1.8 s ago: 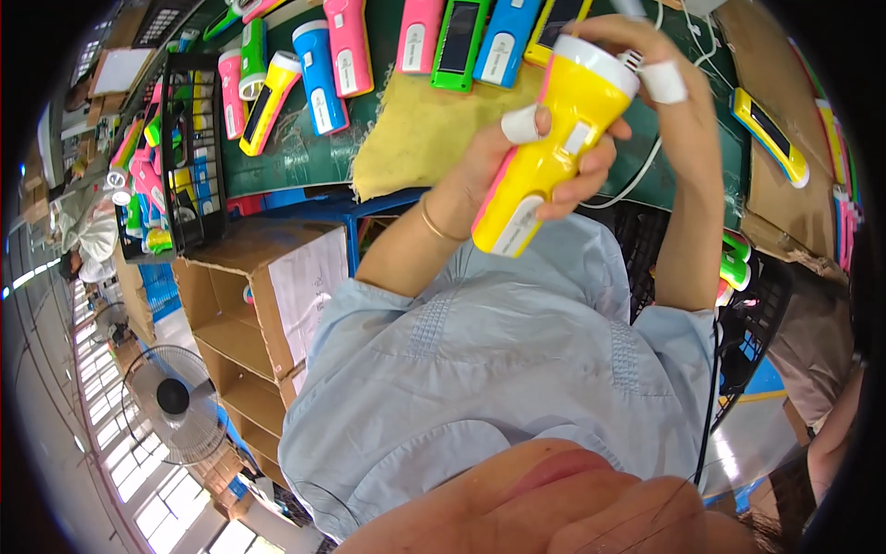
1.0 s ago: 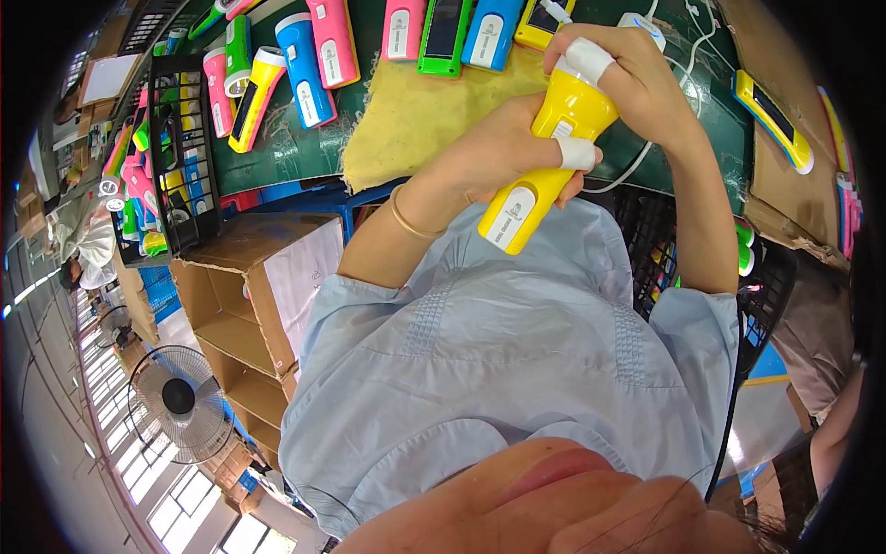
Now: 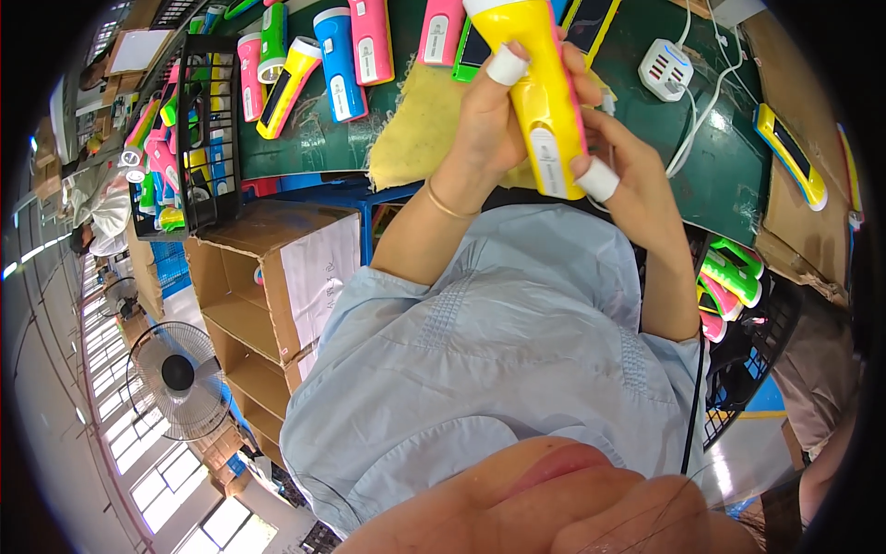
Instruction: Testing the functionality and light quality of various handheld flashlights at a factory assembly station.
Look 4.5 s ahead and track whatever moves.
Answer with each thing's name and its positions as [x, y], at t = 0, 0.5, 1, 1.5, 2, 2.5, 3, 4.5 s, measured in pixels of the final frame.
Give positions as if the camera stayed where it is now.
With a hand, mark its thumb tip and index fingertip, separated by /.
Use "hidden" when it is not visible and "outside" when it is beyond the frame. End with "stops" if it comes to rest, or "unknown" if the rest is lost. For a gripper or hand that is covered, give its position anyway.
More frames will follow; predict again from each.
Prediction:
yellow flashlight with pink back: [537, 90] [544, 77] [577, 84] [598, 80] [834, 171] hidden hidden hidden
pink flashlight with yellow back: hidden hidden hidden hidden outside outside [612, 154] [563, 172]
white charging cable: [684, 150] [685, 158] [670, 160] [684, 120] [688, 187] [679, 171] [644, 191] [679, 146]
left hand: [511, 45]/[556, 34] [479, 23]/[533, 20] [622, 157]/[591, 47] [593, 81]/[578, 28] outside outside [529, 142]/[610, 141] [597, 180]/[588, 158]
right hand: [570, 150]/[574, 114] [563, 140]/[592, 96] [560, 145]/[582, 95] [637, 145]/[617, 124] [837, 203]/[829, 192] [801, 142]/[801, 122] [651, 109]/[658, 78] [564, 98]/[548, 95]

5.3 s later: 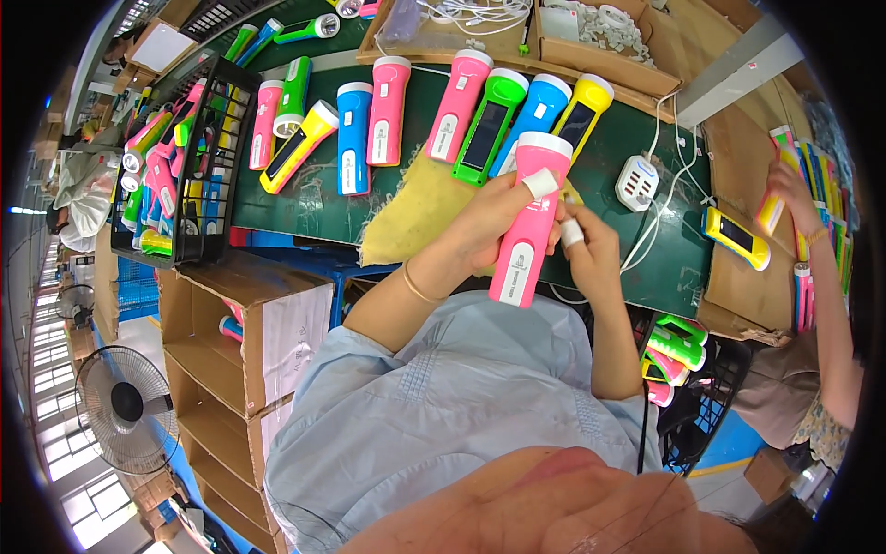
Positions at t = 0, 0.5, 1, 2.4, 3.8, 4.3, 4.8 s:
pink flashlight with yellow back: [529, 222] [506, 160] [531, 191] [525, 200] [520, 162] [556, 182] [547, 199]
white charging cable: [642, 252] [580, 296] [571, 297] [569, 293] [584, 295] [641, 257] [639, 244]
left hand: [549, 180]/[558, 187] [556, 96]/[514, 60] [531, 122]/[559, 128] [538, 181]/[539, 154] [554, 139]/[520, 101] [516, 123]/[536, 116] [454, 116]/[542, 136]
right hand: [565, 220]/[557, 213] [610, 216]/[600, 198] [573, 194]/[572, 181] [582, 235]/[570, 246] [628, 237]/[617, 213] [545, 222]/[577, 188] [546, 219]/[549, 195]

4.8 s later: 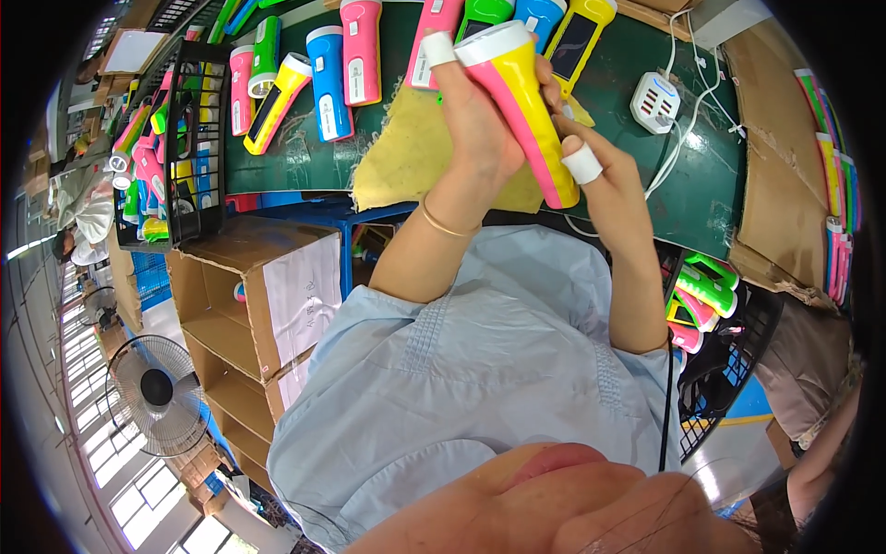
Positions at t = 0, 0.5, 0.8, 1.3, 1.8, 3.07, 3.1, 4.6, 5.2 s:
pink flashlight with yellow back: [523, 114] [528, 114] [543, 96] [551, 101] [675, 92] [785, 179] stops
blue flashlight with green back: hidden hidden hidden hidden hidden [527, 93] [536, 98] [514, 96] [505, 113]
white charging cable: [662, 175] [656, 174] [644, 199] [655, 191] [610, 227] [650, 193] [636, 205] [576, 235] [632, 163]
left hand: [422, 41]/[531, 51] [448, 41]/[543, 59] [465, 18]/[550, 39] [527, 30]/[542, 8] outside [531, 133]/[545, 60] [542, 127]/[547, 65] [500, 28]/[530, 42] [454, 9]/[516, 27]
right hand: [549, 146]/[552, 119] [541, 134]/[531, 124] [533, 154]/[557, 118] [539, 164]/[571, 131] [665, 154]/[659, 142] [536, 157]/[573, 128] [532, 165]/[572, 131] [561, 115]/[561, 100] [527, 214]/[523, 185]

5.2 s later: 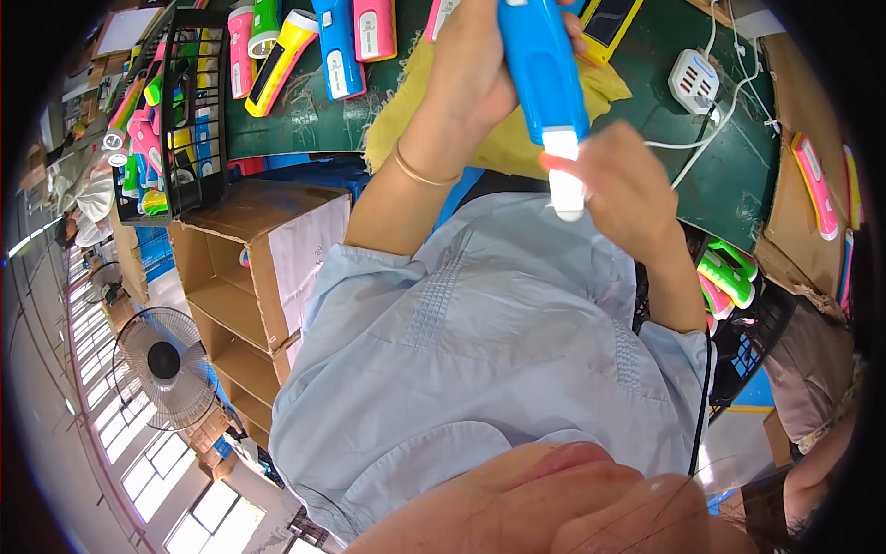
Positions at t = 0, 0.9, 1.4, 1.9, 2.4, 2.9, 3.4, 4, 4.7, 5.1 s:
blue flashlight with green back: [544, 76] [537, 82] [546, 96] [557, 83] [564, 66] [572, 63] [555, 57] [805, 181] [790, 263] [790, 263]
green flashlight with yellow back: hidden hidden hidden hidden hidden hidden hidden hidden [651, 99] [567, 100]
white charging cable: [678, 147] [682, 172] [613, 210] [618, 211] [618, 209] [613, 210] [678, 143] [681, 186] [710, 135] [618, 211]
left hand: outside [575, 94]/[554, 53] [578, 77]/[569, 67] [592, 106]/[557, 17] [592, 96]/[552, 23] [548, 31]/outside outside outside [540, 64]/[567, 9] [592, 58]/[596, 53]
right hand: [560, 187]/[560, 157] [584, 154]/[589, 126] [615, 142]/[606, 144] [616, 107]/[610, 104] [593, 77]/[603, 81] [592, 126]/[595, 89] [570, 98]/[571, 83] [765, 157]/[763, 133] [614, 146]/[625, 114] [646, 144]/[642, 112]

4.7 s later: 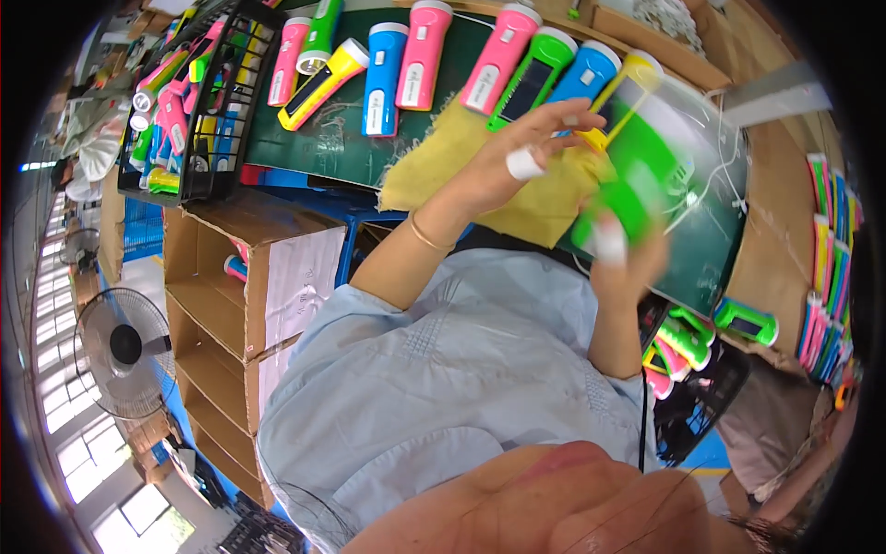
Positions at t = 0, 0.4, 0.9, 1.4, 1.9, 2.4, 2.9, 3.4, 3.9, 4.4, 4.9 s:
green flashlight with yellow back: [634, 187] [575, 185] [583, 154] [540, 132] [566, 164] [590, 178] [568, 160] [571, 261] [566, 196] [572, 188] [569, 162]
white charging cable: [678, 217] [592, 278] [593, 277] [595, 279] [605, 280] [615, 285] [643, 238] [647, 245] [592, 274] [590, 273] [606, 278]
left hand: [556, 151]/[584, 106] [594, 149]/[598, 144] [593, 120]/[599, 122] [579, 71]/[523, 4] [576, 85]/[584, 91] [597, 103]/[603, 119] [526, 58]/[577, 82] [563, 268]/[593, 218] [577, 227]/[566, 144] [582, 215]/[570, 151] [573, 131]/[568, 106]
right hand: [598, 223]/[611, 197] [624, 224]/[625, 196] [624, 221]/[609, 210] [621, 197]/[615, 183] [582, 210]/[572, 199] [615, 200]/[609, 193] [555, 272]/[545, 258] [558, 230]/[576, 187] [609, 229]/[602, 233] [593, 198]/[598, 203] [675, 218]/[678, 178]

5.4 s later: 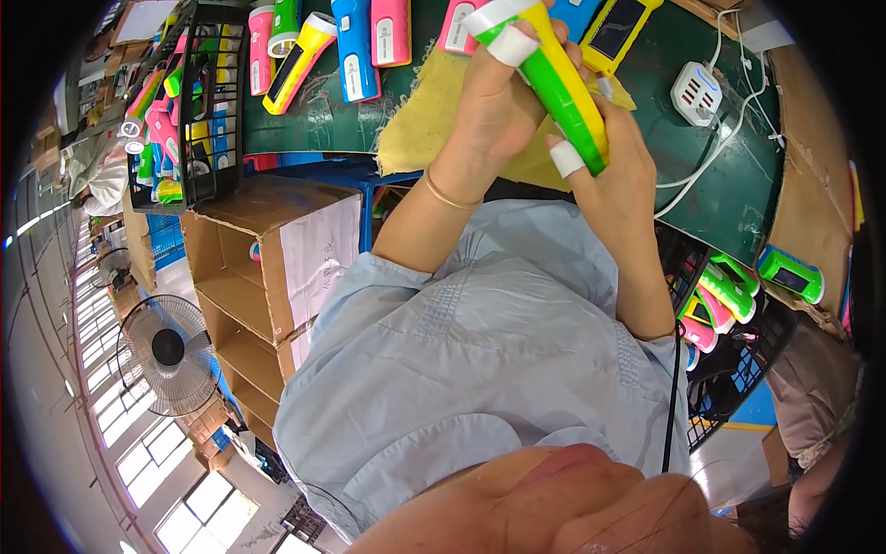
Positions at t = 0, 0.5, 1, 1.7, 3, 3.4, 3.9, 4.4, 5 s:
green flashlight with yellow back: [554, 83] [806, 138] [805, 243] stops
blue flashlight with pink back: hidden hidden hidden [572, 101] [567, 72] [560, 79] [590, 97] [574, 112] [576, 99]
white charging cable: [676, 183] [675, 210] [682, 195] [667, 170] [607, 210] [692, 164] [690, 168] [620, 210] [609, 206]
left hand: [524, 25]/[551, 3] outside outside [580, 97]/[583, 58] [563, 9]/[592, 22] outside [586, 121]/[613, 73] [608, 119]/[588, 69] [604, 126]/[567, 48]
right hand: [556, 137]/[593, 102] [796, 165]/[786, 154] [749, 141]/[734, 116] [566, 161]/[567, 122] [611, 95]/[613, 80] [572, 196]/[566, 158] [562, 161]/[596, 118] [651, 155]/[640, 166] [609, 112]/[616, 112]

